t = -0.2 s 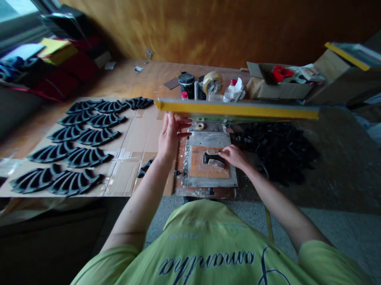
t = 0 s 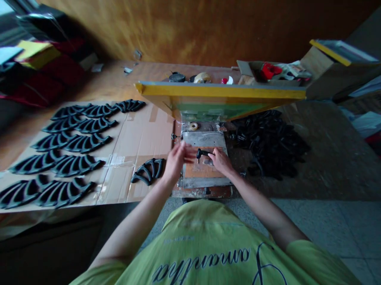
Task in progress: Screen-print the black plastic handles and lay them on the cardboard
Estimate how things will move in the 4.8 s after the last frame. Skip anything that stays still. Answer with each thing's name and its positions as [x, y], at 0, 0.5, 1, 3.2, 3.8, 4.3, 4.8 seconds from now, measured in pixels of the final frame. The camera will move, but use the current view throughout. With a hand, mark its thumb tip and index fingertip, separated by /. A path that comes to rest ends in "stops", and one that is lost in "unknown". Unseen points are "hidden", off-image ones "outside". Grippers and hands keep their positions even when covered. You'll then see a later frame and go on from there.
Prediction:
yellow-edged screen printing frame: [217, 101] [217, 101] [217, 101] [217, 101] [211, 148] [205, 158] [205, 157]
ink-covered squeegee: [207, 111] [207, 111] [207, 111] [207, 111] [207, 111] [201, 142] [204, 157]
bunch of black plastic handles: [149, 171] [149, 171] [149, 171] [117, 113] [129, 117] stops
black plastic handle: [204, 154] [137, 182] [136, 182] [110, 118] [119, 119] stops
black plastic handle: hidden hidden [242, 156] [192, 150] hidden hidden hidden
left hand: [186, 142]/[191, 145] [143, 178]/[150, 180] [143, 178]/[139, 184] [143, 119]/[138, 116] [164, 137]/[177, 142] [182, 166]/[178, 159] [182, 166]/[180, 161]
right hand: [208, 156]/[210, 157] [252, 160]/[252, 158] [241, 158]/[239, 153] [205, 159]/[202, 155] [235, 139]/[231, 139] [203, 148]/[204, 145] [210, 160]/[205, 161]

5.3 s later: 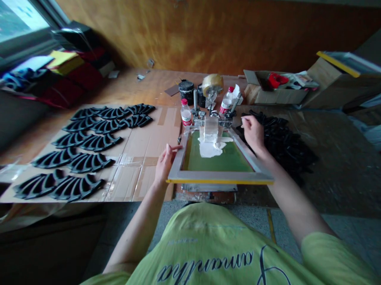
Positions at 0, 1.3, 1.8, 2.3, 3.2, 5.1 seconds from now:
yellow-edged screen printing frame: [217, 154] [220, 113] [210, 163] [209, 162] [220, 137] [211, 163]
ink-covered squeegee: [211, 128] [211, 128] [211, 128] [213, 163] [213, 117] [213, 117]
black plastic handle: hidden [210, 162] hidden hidden [156, 175] [156, 175]
left hand: [171, 146]/[181, 147] [166, 121]/[174, 127] [186, 166]/[183, 159] [188, 169]/[185, 164] [168, 128]/[180, 129] [185, 166]/[182, 161]
right hand: [234, 125]/[234, 122] [213, 164]/[208, 162] [227, 143]/[227, 136] [215, 166]/[214, 168] [231, 141]/[232, 141] [231, 142]/[230, 137]

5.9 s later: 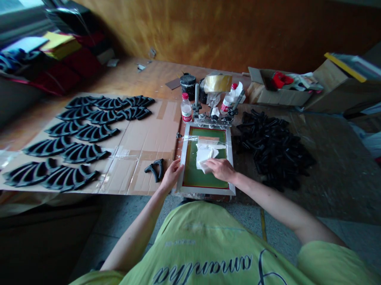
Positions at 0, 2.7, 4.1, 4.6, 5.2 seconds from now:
yellow-edged screen printing frame: [207, 160] [211, 158] [210, 157] [226, 107] [226, 107]
ink-covered squeegee: [206, 162] [211, 130] stops
black plastic handle: hidden hidden hidden [207, 156] [139, 183]
left hand: [184, 165]/[183, 160] [175, 149]/[182, 152] [171, 145]/[181, 148] [197, 151]/[200, 155] [145, 180]/[149, 184]
right hand: [210, 166]/[206, 166] [231, 146]/[231, 146] [234, 123]/[234, 121] [209, 159]/[211, 160] [265, 164]/[266, 160]

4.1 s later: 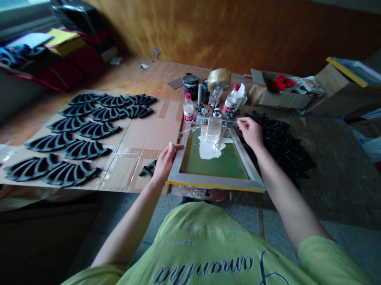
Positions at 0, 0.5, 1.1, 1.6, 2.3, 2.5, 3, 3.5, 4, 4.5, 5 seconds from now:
yellow-edged screen printing frame: [213, 157] [230, 108] [230, 108] [230, 108] [213, 160] [208, 161] [207, 160] [210, 161] [232, 108] stops
ink-covered squeegee: [214, 128] [214, 128] [214, 128] [214, 128] [214, 128] [211, 142] [210, 159] [209, 143] hidden hidden hidden
black plastic handle: hidden [208, 157] [138, 182] [147, 168] [142, 174] stops
black plastic handle: hidden hidden [268, 164] [244, 157] hidden hidden hidden hidden [210, 159] [181, 169] [138, 183]
left hand: [174, 144]/[183, 147] [199, 150]/[202, 155] [146, 178]/[149, 182] [155, 162]/[156, 170] [179, 151]/[183, 151] [185, 165]/[181, 157] [185, 165]/[183, 161] [185, 163]/[182, 156] [173, 110]/[184, 111] [187, 168]/[187, 173] [146, 177]/[152, 186]
right hand: [236, 124]/[237, 122] [211, 159]/[212, 160] [265, 166]/[266, 162] [239, 159]/[241, 155] unknown

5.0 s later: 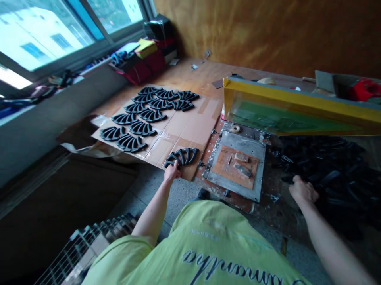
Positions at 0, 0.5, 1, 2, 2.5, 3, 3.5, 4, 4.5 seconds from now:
black plastic handle: [170, 164] [171, 162] [170, 162] [169, 165] [189, 166] [211, 164] [213, 170] stops
black plastic handle: [291, 180] [242, 164] [237, 161] [240, 163] stops
white folded tissue: hidden hidden hidden [270, 131] [279, 127] [309, 148] [275, 160] [220, 168] [215, 162]
left hand: [177, 161]/[180, 170] [195, 164]/[186, 158] [195, 161]/[185, 156] [173, 163]/[166, 163] [192, 164]/[183, 160] [214, 170]/[207, 163] [215, 178]/[216, 171] [215, 180]/[216, 174] [215, 179]/[217, 174]
right hand: [292, 186]/[292, 182] [246, 167]/[242, 164] [240, 164]/[234, 161] [274, 134]/[268, 130] [281, 126]/[277, 126] [323, 149]/[320, 146] [273, 160]/[276, 158] [222, 170]/[219, 169] [215, 168]/[219, 166]

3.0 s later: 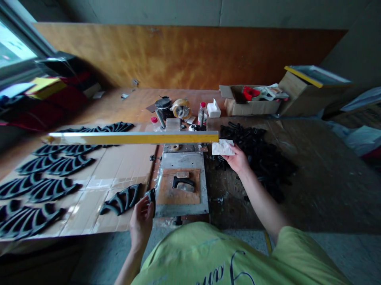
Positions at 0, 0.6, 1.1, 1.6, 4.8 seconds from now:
black plastic handle: [150, 197] [157, 202] [157, 205] [159, 202] hidden
white folded tissue: [223, 147] [201, 169] [163, 196] [159, 191] [200, 175]
clear bottle with red cap: [156, 124] [156, 124] [156, 124] [156, 124] [128, 171]
left hand: [153, 204]/[147, 198] [160, 211]/[161, 202] [162, 213]/[163, 204] [162, 211]/[164, 204] [140, 181]/[135, 173]
right hand: [229, 145]/[229, 143] [198, 170]/[203, 166] [165, 197]/[162, 198] [161, 198]/[164, 194] [204, 175]/[202, 176]

